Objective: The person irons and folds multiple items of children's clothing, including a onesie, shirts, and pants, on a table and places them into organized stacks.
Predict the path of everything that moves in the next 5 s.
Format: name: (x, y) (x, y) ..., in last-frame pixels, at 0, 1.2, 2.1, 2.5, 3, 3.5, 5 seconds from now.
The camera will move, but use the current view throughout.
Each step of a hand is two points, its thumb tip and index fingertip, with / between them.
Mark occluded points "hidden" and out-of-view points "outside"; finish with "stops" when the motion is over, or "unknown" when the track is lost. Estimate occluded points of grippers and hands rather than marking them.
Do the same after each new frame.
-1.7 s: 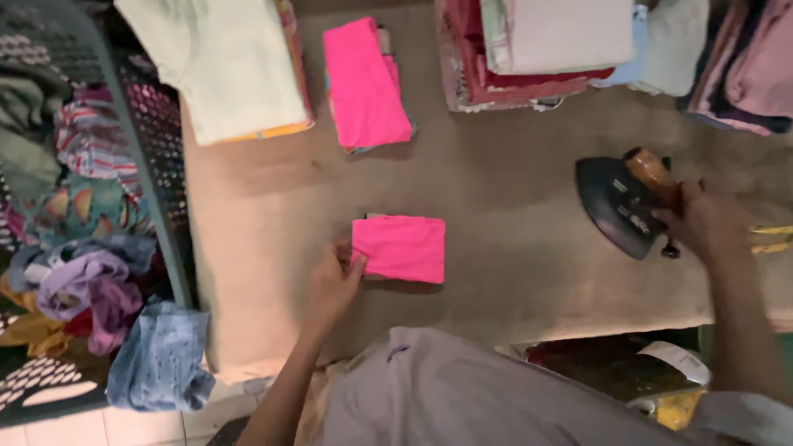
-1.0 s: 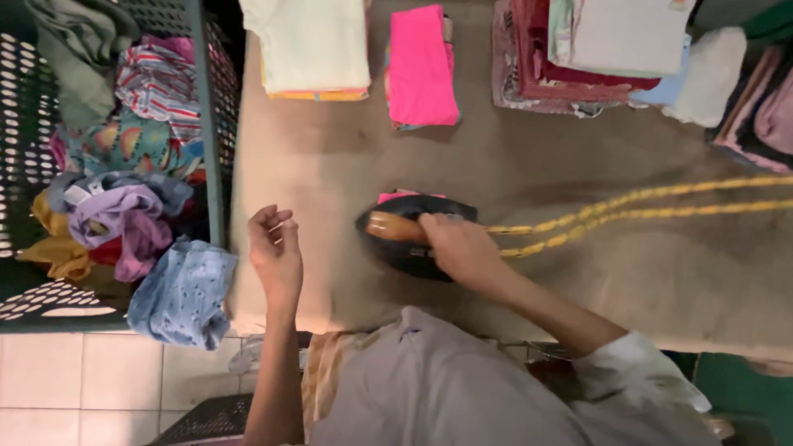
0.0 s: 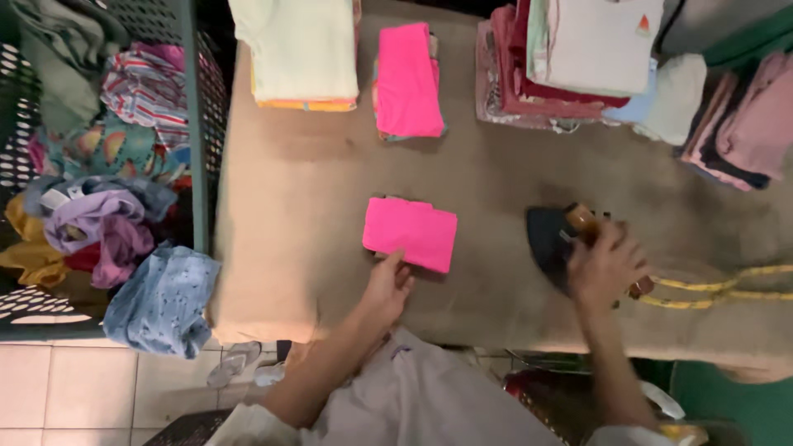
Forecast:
black iron with wooden handle: (564, 245) hidden (658, 225) stops
folded bright pink garment: (410, 233) (416, 47) (413, 66) stops
lavender garment: (89, 216) (89, 216) (89, 216) (94, 234) (259, 176) (76, 205) hidden
left hand: (401, 253)/(399, 253) (433, 108)/(432, 108) (167, 174)/(155, 162) (91, 190)/(64, 186) (362, 213)/(354, 200) (63, 205)/(52, 202) (10, 288)/outside
right hand: (571, 241)/(596, 230) (439, 14)/outside (496, 188)/(508, 160) (604, 199)/(621, 184) (609, 195)/(624, 187) (617, 202)/(650, 182) (332, 166)/(332, 137)

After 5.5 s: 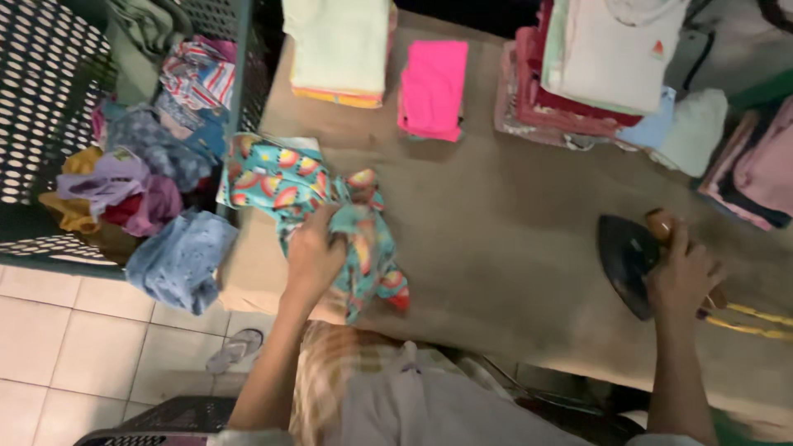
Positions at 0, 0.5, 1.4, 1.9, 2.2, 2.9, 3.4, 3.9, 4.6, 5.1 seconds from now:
teal rainbow-print short-sleeved shirt: (357, 235) (351, 181) (514, 225) (522, 231) (482, 238) (466, 227) (470, 225) (534, 207) (504, 218) (511, 224)
teal rainbow-print long-sleeved shirt: (283, 180) (296, 201) stops
left hand: (338, 237)/(339, 206) (315, 203)/(317, 202) (351, 237)/(342, 222) (488, 211)/(482, 205) (527, 155)/(522, 154) (426, 99)/(410, 95) (551, 269)/(556, 238) (507, 135)/(514, 121) (455, 302)/(450, 257) (427, 259)/(408, 235)
right hand: (658, 249)/(677, 227) (675, 244)/(712, 225) (554, 269)/(562, 262) (600, 235)/(608, 223) (526, 245)/(528, 232) (580, 270)/(583, 258) (576, 246)/(583, 235) (623, 264)/(632, 250) (704, 178)/(721, 158) (560, 288)/(570, 296)

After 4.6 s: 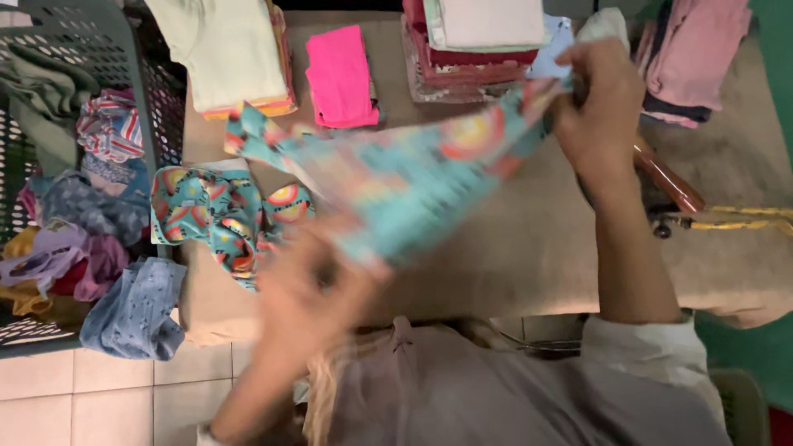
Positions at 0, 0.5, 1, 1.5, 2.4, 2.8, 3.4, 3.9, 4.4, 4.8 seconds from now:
teal rainbow-print short-sleeved shirt: (415, 180) (457, 190) (463, 191) (463, 133) (448, 221) (438, 224) (438, 221) (445, 223) (448, 226) (450, 214)
left hand: (367, 262)/(349, 222) (378, 243)/(354, 226) (351, 196)/(355, 169) (312, 89)/(326, 73) (399, 142)/(389, 135) (377, 186)/(364, 184) (382, 228)/(369, 225) (368, 291)/(378, 261) (377, 304)/(389, 290) (390, 243)/(371, 220)
right hand: (566, 89)/(569, 65) (521, 237)/(534, 242) (586, 201)/(594, 203) (638, 97)/(652, 97) (506, 161)/(512, 152) (398, 129)/(396, 113) (451, 218)/(446, 185) (488, 294)/(494, 259) (525, 303)/(522, 297) (519, 242)/(528, 241)

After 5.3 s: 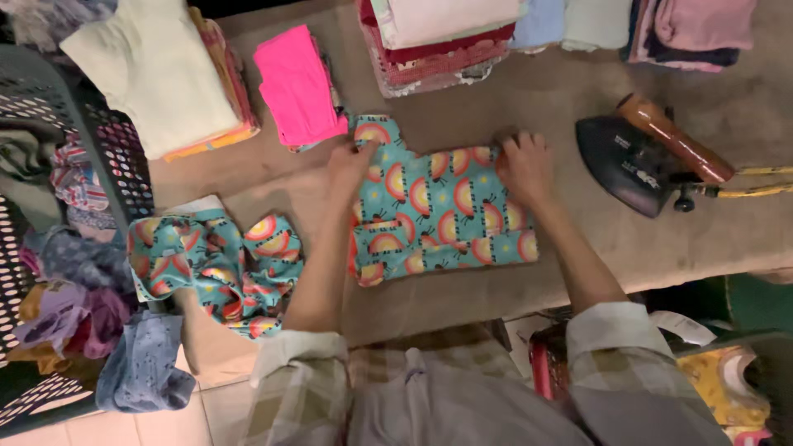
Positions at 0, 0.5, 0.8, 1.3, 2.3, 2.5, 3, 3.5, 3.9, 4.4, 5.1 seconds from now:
black iron with wooden handle: (632, 160) (632, 160) (632, 160) (632, 160) (632, 160) (632, 160) (632, 160) (633, 161) (440, 244) (462, 200) (578, 176)
teal rainbow-print short-sleeved shirt: (444, 208) (441, 231) (440, 235) (419, 236) (463, 204) (457, 221) (459, 219) (442, 216) stops
left hand: (373, 141)/(367, 151) (362, 242)/(375, 227) (382, 231)/(376, 200) (453, 238)/(446, 212) (407, 196)/(420, 179) (391, 192)/(391, 187) (404, 212)/(395, 200) (443, 225)/(424, 185) (304, 237)/(270, 222) (285, 260)/(257, 246) (388, 205)/(376, 200)
right hand: (502, 164)/(504, 143) (523, 214)/(521, 194) (493, 216)/(508, 184) (484, 204)/(499, 194) (483, 266)/(489, 258) (461, 281)/(457, 270) (528, 238)/(547, 196) (663, 158)/(676, 134) (459, 243)/(452, 233) (489, 177)/(490, 169) (503, 157)/(511, 146)

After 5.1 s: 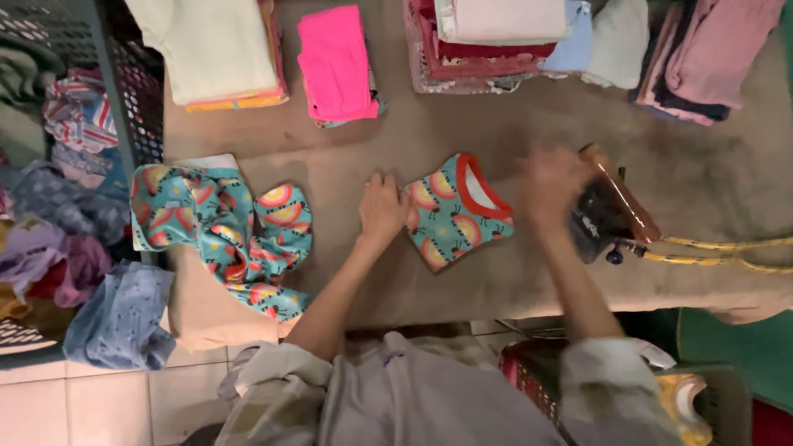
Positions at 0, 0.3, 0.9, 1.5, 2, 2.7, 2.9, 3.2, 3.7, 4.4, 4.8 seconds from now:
teal rainbow-print short-sleeved shirt: (457, 212) (447, 205) (428, 197) (181, 16) (213, 34) stops
teal rainbow-print long-sleeved shirt: (223, 235) (223, 235) (223, 235) (223, 235) (223, 235) (324, 168) (441, 205) (473, 219) (475, 193) (498, 232) (513, 245)
left hand: (406, 192)/(394, 185) (401, 195)/(386, 189) (398, 191)/(389, 188) (140, 36)/(124, 33) (175, 102)/(138, 81) (395, 229)/(392, 202) (456, 277)/(464, 247) (387, 251)/(379, 219) (293, 196)/(283, 186) (404, 210)/(382, 181) (449, 311)/(433, 289)
right hand: (524, 163)/(534, 154) (463, 147)/(476, 144) (434, 211)/(446, 202) (231, 29)/outside (301, 83)/(306, 47) (607, 160)/(625, 172) (639, 173)/(658, 168) (659, 185)/(686, 177) (652, 183)/(650, 178) (592, 206)/(602, 204) (449, 209)/(437, 197)

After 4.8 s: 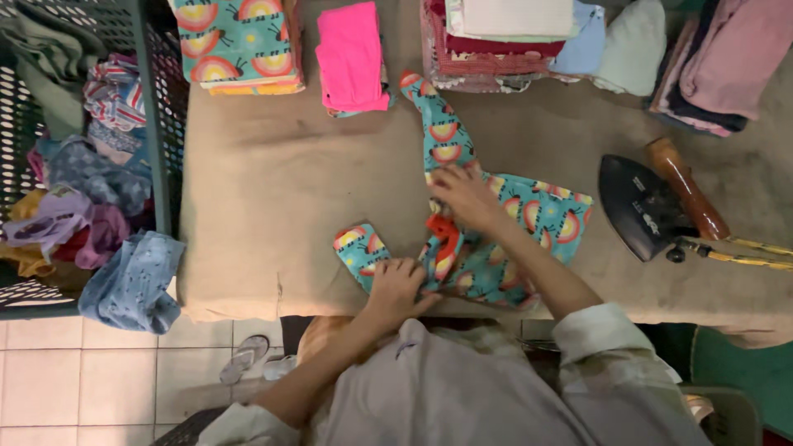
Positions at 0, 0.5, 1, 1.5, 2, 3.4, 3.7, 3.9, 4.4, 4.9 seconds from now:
teal rainbow-print long-sleeved shirt: (502, 242) (489, 203) (630, 302) (615, 317) (693, 292) (453, 192) (444, 204) (444, 212) (433, 240) (437, 219)
left hand: (435, 298)/(422, 276) (421, 266)/(430, 224) (606, 409)/(623, 373) (470, 284)/(478, 263) (577, 161)/(632, 134) (383, 210)/(368, 205) (361, 210)/(349, 198) (365, 236)/(351, 225) (378, 189)/(365, 180) (355, 142)/(350, 139)
right hand: (444, 203)/(433, 191) (613, 187)/(639, 174) (747, 309)/outside (774, 358)/outside outside (544, 233)/(554, 237) (539, 255)/(551, 260) (516, 278)/(529, 279) (498, 210)/(512, 195) (534, 168)/(533, 163)

